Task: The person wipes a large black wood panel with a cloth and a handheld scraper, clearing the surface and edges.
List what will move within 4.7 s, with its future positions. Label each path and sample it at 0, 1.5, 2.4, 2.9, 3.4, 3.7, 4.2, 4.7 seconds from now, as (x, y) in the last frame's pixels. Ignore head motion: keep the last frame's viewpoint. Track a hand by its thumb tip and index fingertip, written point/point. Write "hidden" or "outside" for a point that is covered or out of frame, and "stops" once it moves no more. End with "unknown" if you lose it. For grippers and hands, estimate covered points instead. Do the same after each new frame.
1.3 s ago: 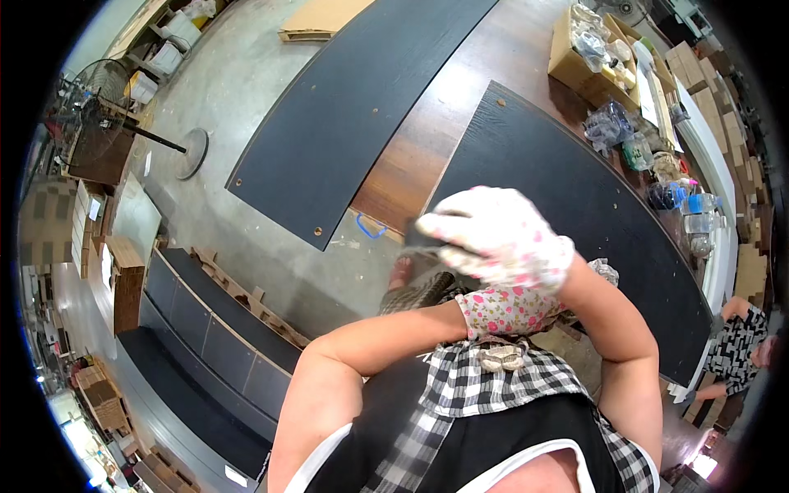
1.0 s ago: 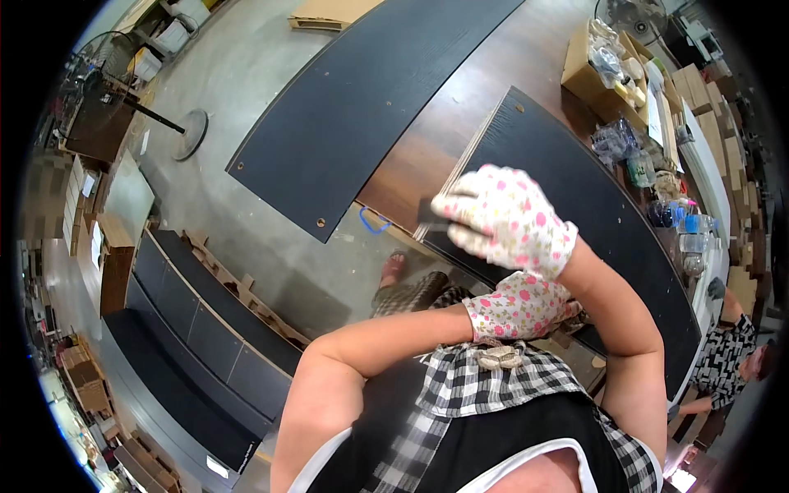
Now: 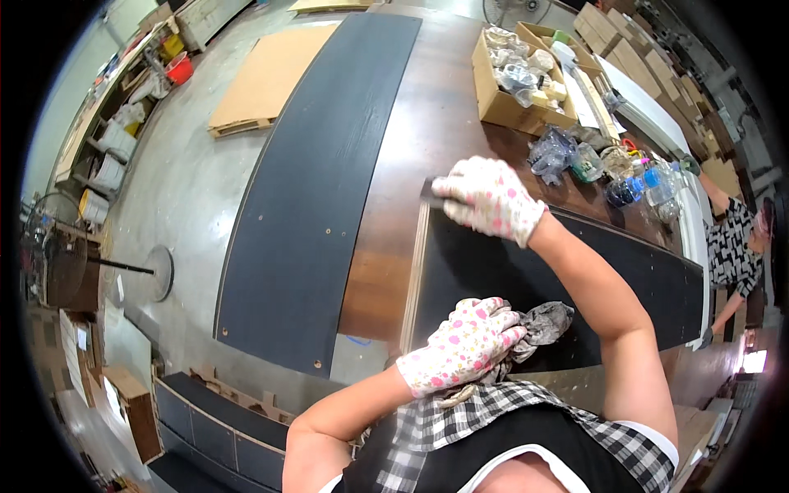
gray stained cloth: (533, 329) (536, 302) (652, 292) (647, 291) (649, 293) (649, 316) (650, 298) (653, 298)
small dark scraper block: (433, 191) (578, 216) (656, 244) (677, 255) (690, 261) (694, 265) (700, 271) (692, 268)
left hand: (504, 350)/(523, 326) (521, 340)/(525, 312) (648, 314)/(655, 297) stops
right hand: (450, 204)/(441, 188) (591, 228)/(591, 218) (658, 257)/(658, 247) (681, 262)/(680, 257) (690, 263)/(690, 262) (638, 247)/(636, 243) (698, 274)/(701, 270) (690, 273)/(693, 269)

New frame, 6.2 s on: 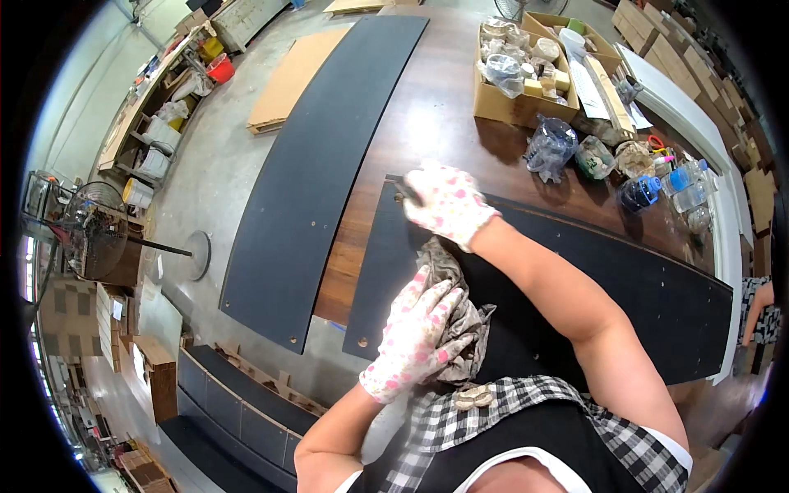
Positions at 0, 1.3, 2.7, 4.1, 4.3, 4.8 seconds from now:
gray stained cloth: (459, 323) (689, 277) (710, 361) (689, 382) (685, 386) (656, 394)
small dark scraper block: (408, 191) (705, 347) (717, 345) (710, 373) (691, 373) (650, 384)
left hand: (462, 336)/(457, 288) (693, 267)/(690, 257) (715, 349)/(715, 345) (705, 365)/(689, 360) (701, 367)/(685, 362) (672, 378)/(654, 371)
right hand: (413, 200)/(418, 189) (699, 356)/(709, 345) (716, 357)/(718, 346) (700, 383)/(710, 377) (684, 386)/(692, 378) (648, 394)/(659, 385)

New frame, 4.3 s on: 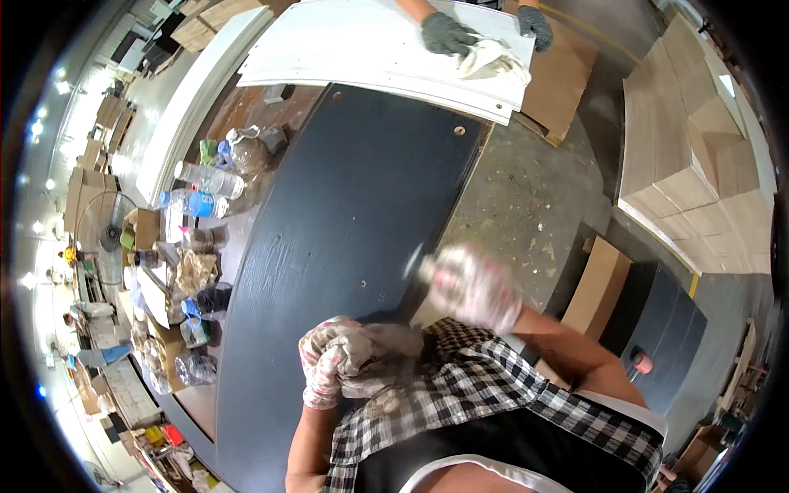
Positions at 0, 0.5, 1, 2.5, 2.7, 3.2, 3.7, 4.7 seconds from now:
gray stained cloth: (380, 357) (334, 437) (345, 465) (353, 467) (361, 473) (357, 474) (353, 475) (293, 466)
small dark scraper block: (418, 265) (367, 384) (379, 335) hidden hidden hidden (289, 471) (337, 386)
left hand: (339, 350)/(353, 332) (305, 437)/(318, 419) (317, 462)/(325, 449) (335, 458)/(343, 455) (339, 461)/(342, 453) (352, 466)/(347, 456) (338, 469)/(345, 457) (285, 462)/(282, 457)
right hand: (436, 284)/(428, 264) (388, 381)/(377, 370) (399, 344)/(387, 328) (337, 441)/(321, 433) (320, 458)/(311, 457) outside (302, 474)/(287, 473) (346, 393)/(344, 387)

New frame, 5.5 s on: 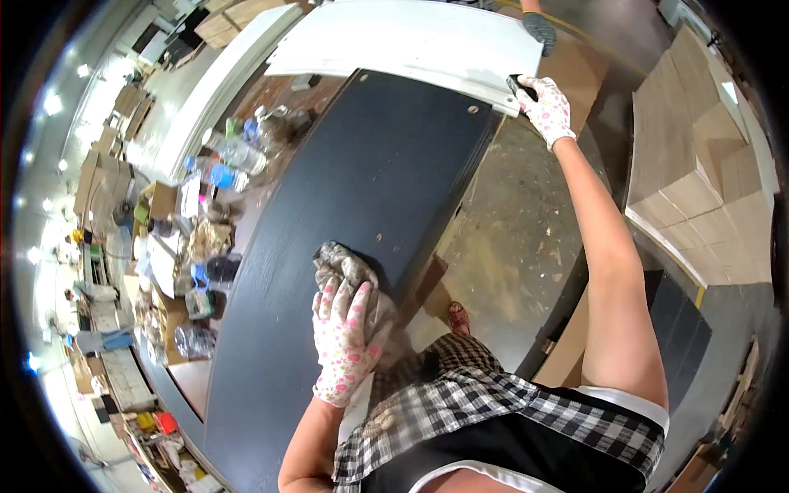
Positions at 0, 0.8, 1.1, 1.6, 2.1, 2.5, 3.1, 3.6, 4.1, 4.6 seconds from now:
gray stained cloth: (360, 296) (334, 276) (302, 294) (280, 432) (278, 491) (362, 457) (353, 434) (346, 428) (354, 421) (374, 433)
small dark scraper block: (519, 88) (559, 205) (507, 185) (295, 269) (215, 286) (222, 299) (221, 313) (217, 308) (216, 325) (226, 332)
large black wood panel: (327, 234) (327, 234) (327, 234) (327, 234) (327, 234) (332, 290) (313, 302) (299, 304) (321, 308) (340, 322)
left hand: (385, 324)/(368, 283) (328, 275)/(309, 241) (289, 286)/(270, 265) (269, 425)/(245, 421) outside (341, 452)/(353, 448) (317, 429)/(331, 422) (310, 427)/(320, 422) (355, 424)/(326, 412) (364, 438)/(347, 423)
right hand: (517, 92)/(520, 79) (562, 214)/(564, 198) (514, 193)/(511, 171) (304, 279)/(290, 245) (215, 289)/(200, 269) (225, 301)/(207, 284) (224, 314)/(207, 294) (219, 307)/(202, 289) (214, 330)/(200, 303) (229, 331)/(211, 312)

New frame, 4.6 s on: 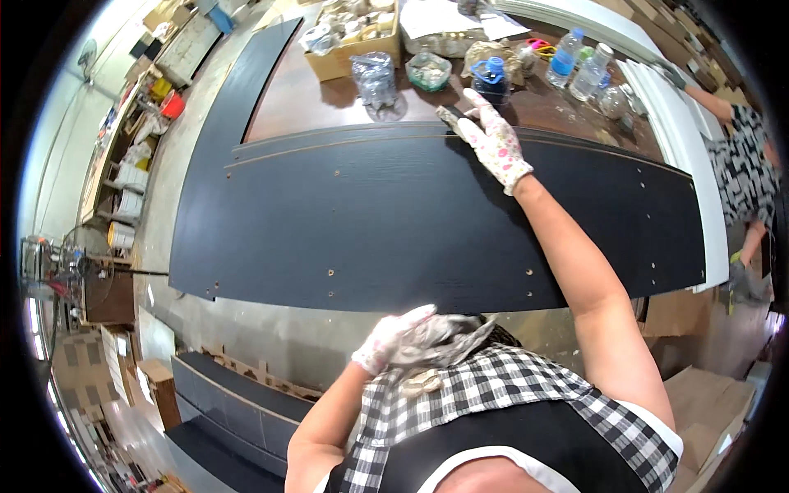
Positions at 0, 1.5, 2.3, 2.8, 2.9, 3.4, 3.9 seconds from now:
gray stained cloth: (441, 339) (482, 46) (483, 146) (535, 187) (525, 216) (651, 202) (652, 276)
small dark scraper block: (451, 120) (690, 322) (636, 261) (587, 243) (615, 241) (680, 295) (706, 273)
large black wood panel: (432, 224) (542, 96) (526, 191) (524, 205) stops
left hand: (421, 332)/(431, 306) (508, 4)/outside (505, 117)/(494, 118) (522, 171)/(548, 140) (504, 216)/(532, 171) (646, 195)/(656, 167) (633, 290)/(659, 272)
right hand: (460, 124)/(465, 96) (690, 339)/(703, 322) (633, 277)/(646, 263) (598, 257)/(605, 236) (622, 257)/(626, 238) (683, 309)/(688, 299) (704, 280)/(708, 269)

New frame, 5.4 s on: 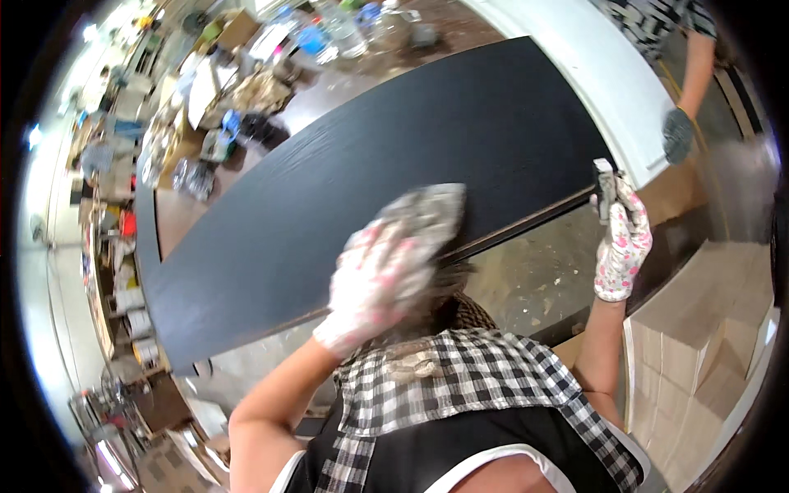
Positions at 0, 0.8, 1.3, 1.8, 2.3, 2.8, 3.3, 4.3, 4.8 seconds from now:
gray stained cloth: (422, 234) (206, 321) (242, 227) (323, 211) (185, 311) (196, 347) (197, 342) (203, 337) (194, 329)
small dark scraper block: (604, 185) (433, 156) (454, 160) (431, 166) (340, 145) (183, 239) (163, 269) (178, 315) (170, 259)
left hand: (407, 286)/(408, 238) (198, 331)/(188, 318) (232, 222)/(225, 208) (336, 214)/(316, 163) (186, 317)/(168, 309) (191, 354)/(185, 351) (202, 354)/(193, 336) (208, 345)/(195, 320) (200, 342)/(182, 317)
right hand: (615, 205)/(618, 183) (441, 168)/(443, 142) (457, 166)/(462, 141) (436, 175)/(436, 151) (346, 151)/(343, 128) (186, 241)/(181, 230) (166, 271)/(162, 263) (181, 311)/(180, 306) (173, 263)/(169, 254)

